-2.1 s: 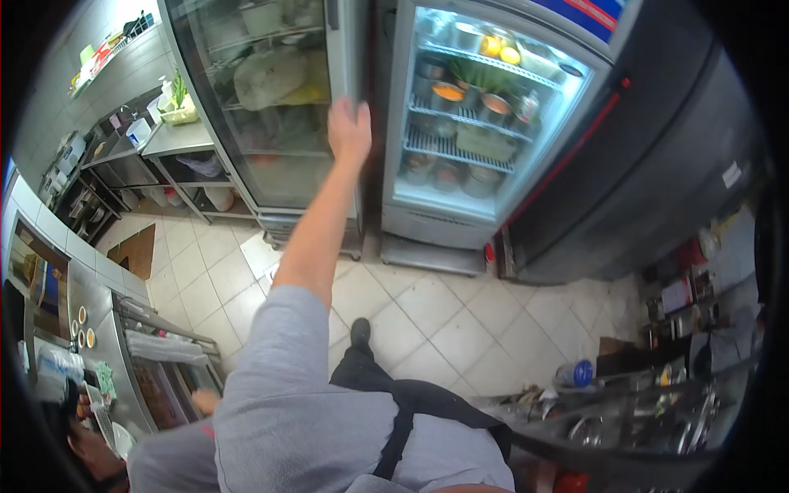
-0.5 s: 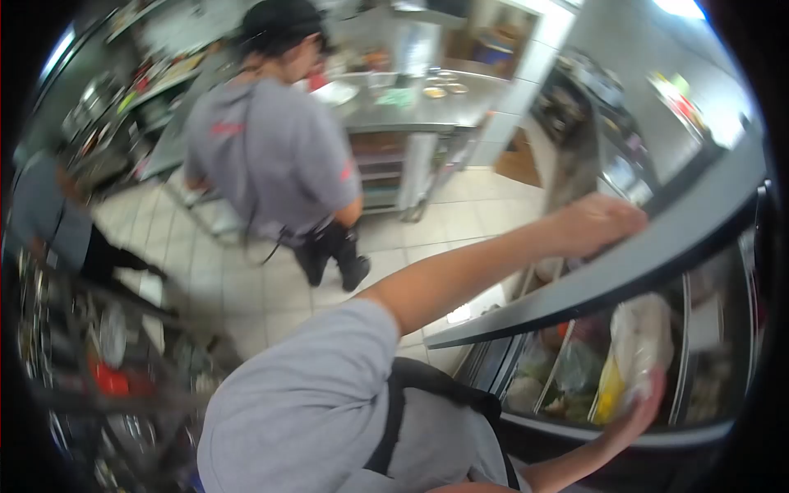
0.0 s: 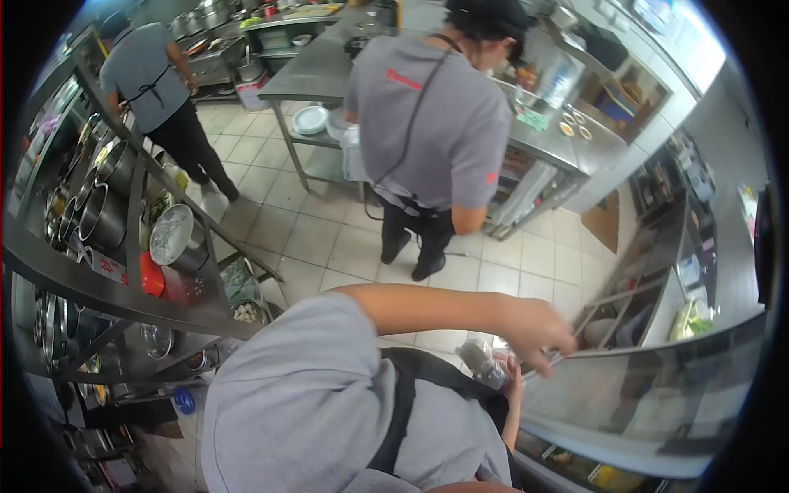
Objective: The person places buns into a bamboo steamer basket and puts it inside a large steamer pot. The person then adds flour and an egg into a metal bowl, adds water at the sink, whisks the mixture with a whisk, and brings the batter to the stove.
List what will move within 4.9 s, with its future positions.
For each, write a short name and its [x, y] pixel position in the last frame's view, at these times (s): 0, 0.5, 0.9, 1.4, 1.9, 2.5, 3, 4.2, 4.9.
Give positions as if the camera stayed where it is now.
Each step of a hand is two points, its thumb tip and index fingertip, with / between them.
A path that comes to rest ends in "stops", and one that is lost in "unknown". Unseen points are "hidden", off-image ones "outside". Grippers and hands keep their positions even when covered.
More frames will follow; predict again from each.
clear plastic bag: [483, 364] [257, 134] [281, 71] [261, 44] [222, 51] [254, 33] [274, 5] outside outside
white bun: hidden [300, 167] [311, 82] [284, 66] [234, 63] [263, 45] [288, 17] hidden hidden
white bun: hidden [287, 164] [300, 112] hidden hidden [259, 61] [284, 31] hidden hidden
left hand: [540, 375]/[564, 355] [277, 134]/[281, 138] [278, 97]/[280, 98] [272, 73]/[278, 61] [225, 71]/[223, 71] [253, 47]/[252, 48] [275, 21]/[278, 23] outside outside
right hand: [515, 361]/[494, 354] [317, 150]/[306, 154] [309, 97]/[307, 96] [285, 65]/[277, 69] [229, 68]/[239, 63] [254, 48]/[265, 46] [284, 17]/[289, 18] outside outside

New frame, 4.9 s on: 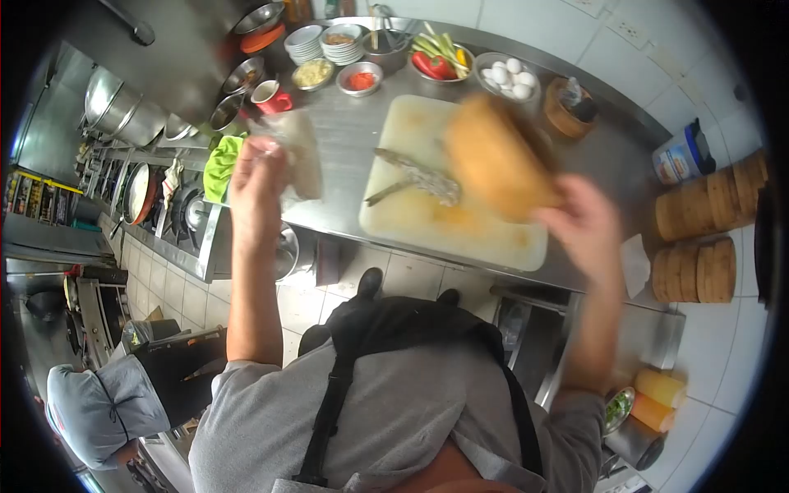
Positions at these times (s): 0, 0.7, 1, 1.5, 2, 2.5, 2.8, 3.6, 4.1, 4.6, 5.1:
clear plastic bag: [291, 154] [313, 139] [336, 139] [348, 128] [474, 71] [457, 89] [457, 89] [457, 89] [457, 89] hidden hidden
white bun: hidden [275, 106] [278, 120] [274, 133] [296, 148] [291, 157] [291, 155] [304, 154] [247, 214] [140, 238] [92, 183]
white bun: hidden [297, 145] [311, 125] [311, 132] [313, 152] [310, 157] [311, 155] [328, 158] [266, 224] [145, 241] [84, 180]
light bamboo steamer basket: [499, 158] [232, 156] [232, 156] [232, 156] [232, 156] [232, 156] [232, 156] [258, 167] [188, 261] [83, 282] [62, 195]
left hand: [274, 149]/[276, 146] [225, 151]/[228, 140] [265, 113]/[275, 102] [265, 110]/[266, 107] [296, 142]/[298, 115] [289, 170]/[283, 141] [293, 170]/[289, 137] [288, 142]/[292, 150] [233, 201]/[238, 196] [135, 226]/[143, 222] [68, 112]/[66, 106]
right hand: [539, 214]/[551, 180] [270, 141]/[277, 131] [290, 138]/[295, 119] [320, 105]/[325, 100] [401, 77]/[435, 60] [320, 170]/[326, 147] [311, 172]/[317, 141] [316, 263]/[325, 250] [238, 336]/[242, 320] [153, 277]/[149, 260] [89, 215]/[84, 196]

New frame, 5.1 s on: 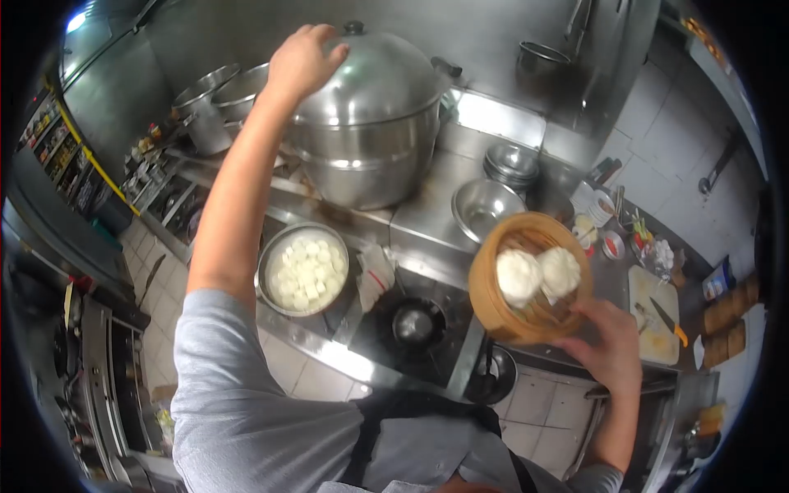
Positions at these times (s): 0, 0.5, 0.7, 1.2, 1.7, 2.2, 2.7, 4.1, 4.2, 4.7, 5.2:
white bun: [518, 275] [506, 194] [508, 143] [447, 79] [409, 203] [401, 286] [401, 282] [395, 270] stops
white bun: [558, 272] [548, 199] [551, 151] [482, 84] [437, 208] [424, 288] [423, 281] [417, 270] stops
light bamboo steamer basket: [530, 279] [516, 201] [521, 156] [454, 92] [418, 208] [413, 286] [412, 281] [406, 271] stops
domed steel steamer lid: [364, 76] [368, 79] [345, 54] [304, 55] [275, 69] [290, 68] [305, 52] [294, 55] [292, 57] [289, 62] [297, 63]
bamboo basket of dumplings: hidden hidden [374, 79] [374, 79] [374, 79] [374, 79] [374, 79] [349, 74] [338, 74] [331, 68] [390, 90]
bamboo basket of dumplings: hidden hidden [373, 107] [373, 107] [373, 107] [373, 107] [373, 107] [349, 106] [338, 105] stops
left hand: [346, 47]/[330, 33] [360, 21]/[353, 19] outside [265, 0]/[263, 2] [268, 4]/[266, 1] [271, 14]/[269, 2] outside/[265, 2] [254, 3]/[253, 6] [253, 4]/[252, 6] [250, 16]/[252, 5] [255, 8]/[256, 9]
right hand: [558, 342]/[578, 308] [542, 278]/[569, 237] [548, 224]/[576, 184] [490, 125]/[500, 101] [429, 241]/[443, 222] [422, 318]/[428, 304] [422, 313]/[429, 291] [359, 100]/[387, 88] [344, 99]/[375, 89] [352, 75]/[354, 60] [405, 98]/[411, 88]

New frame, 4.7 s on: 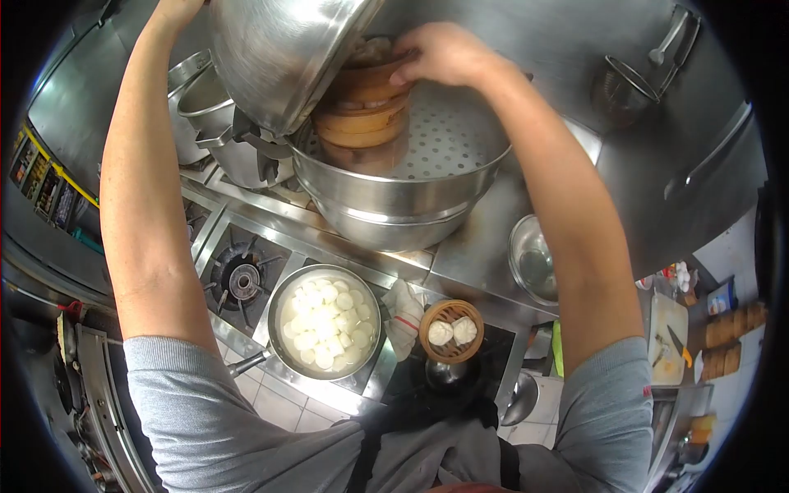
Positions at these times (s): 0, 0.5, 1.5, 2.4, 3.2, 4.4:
white bun: [440, 333] [440, 333] [439, 335] [450, 107] [446, 132] hidden
white bun: [464, 329] [464, 329] [463, 330] [480, 88] [461, 108] hidden
light bamboo steamer basket: [451, 332] [451, 332] [451, 332] [466, 107] [455, 131] hidden
domed steel steamer lid: [290, 52] [305, 54] [273, 63] [306, 54] [316, 58] [444, 107]
bamboo basket of dumplings: [370, 68] [452, 104] [444, 120] hidden hidden hidden
left hand: outside outside outside outside outside [495, 13]/outside
right hand: [402, 79]/[401, 51] [470, 117]/[475, 100] [475, 337]/[482, 331] [511, 92]/[512, 104] [499, 107]/[499, 107] [638, 426]/[645, 414]

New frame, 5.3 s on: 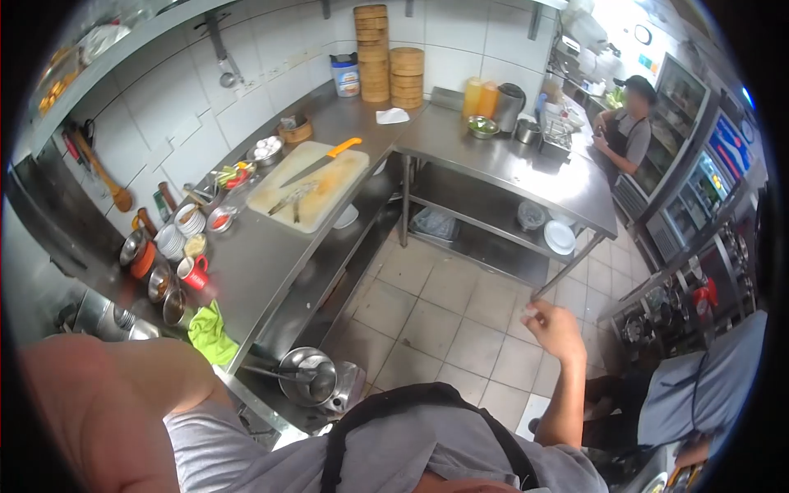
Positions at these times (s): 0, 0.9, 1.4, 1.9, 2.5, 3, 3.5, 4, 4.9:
right hand: [528, 320]/[533, 308] [446, 188]/[451, 185] [436, 176]/[440, 173] [442, 165]/[445, 163] [441, 179]/[443, 179] [495, 5]/[500, 8] [437, 62]/[434, 66] [430, 151]/[429, 152] [396, 164]/[395, 166]

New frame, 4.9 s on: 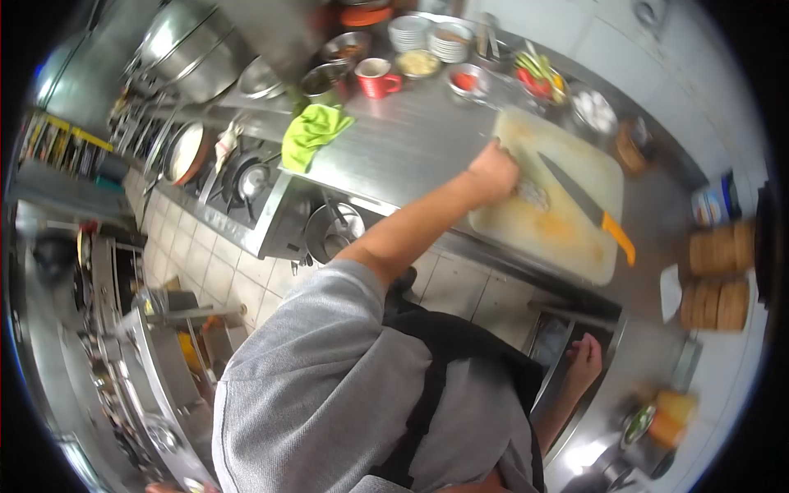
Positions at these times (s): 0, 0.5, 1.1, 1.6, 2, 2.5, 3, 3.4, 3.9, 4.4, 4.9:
raw shrimp: [528, 191] [411, 150] [413, 151] [405, 142] [389, 142] [394, 148] [282, 123] [209, 197] [221, 176] [249, 172] hidden
small steel bowl: hidden hidden [307, 23] [296, 18] [305, 19] [307, 20] [237, 128] [204, 198] [219, 175] [249, 170] [249, 170]
left hand: [505, 189]/[499, 175] [383, 145]/[382, 131] [285, 27]/[275, 36] [272, 17]/[271, 17] [276, 17]/[276, 16] [281, 17]/[278, 18] [215, 136]/[212, 142] [204, 218]/[206, 219] [217, 190]/[218, 190] [243, 197]/[243, 202] [379, 365]/[380, 339]
right hand: [585, 339]/[585, 334] [401, 150]/[404, 136] [405, 147]/[411, 136] [401, 138]/[404, 126] [388, 138]/[387, 124] [395, 147]/[397, 134] [270, 123]/[264, 110] [262, 180]/[257, 162] [373, 223]/[377, 207] [439, 311]/[443, 315] [450, 429]/[457, 424]

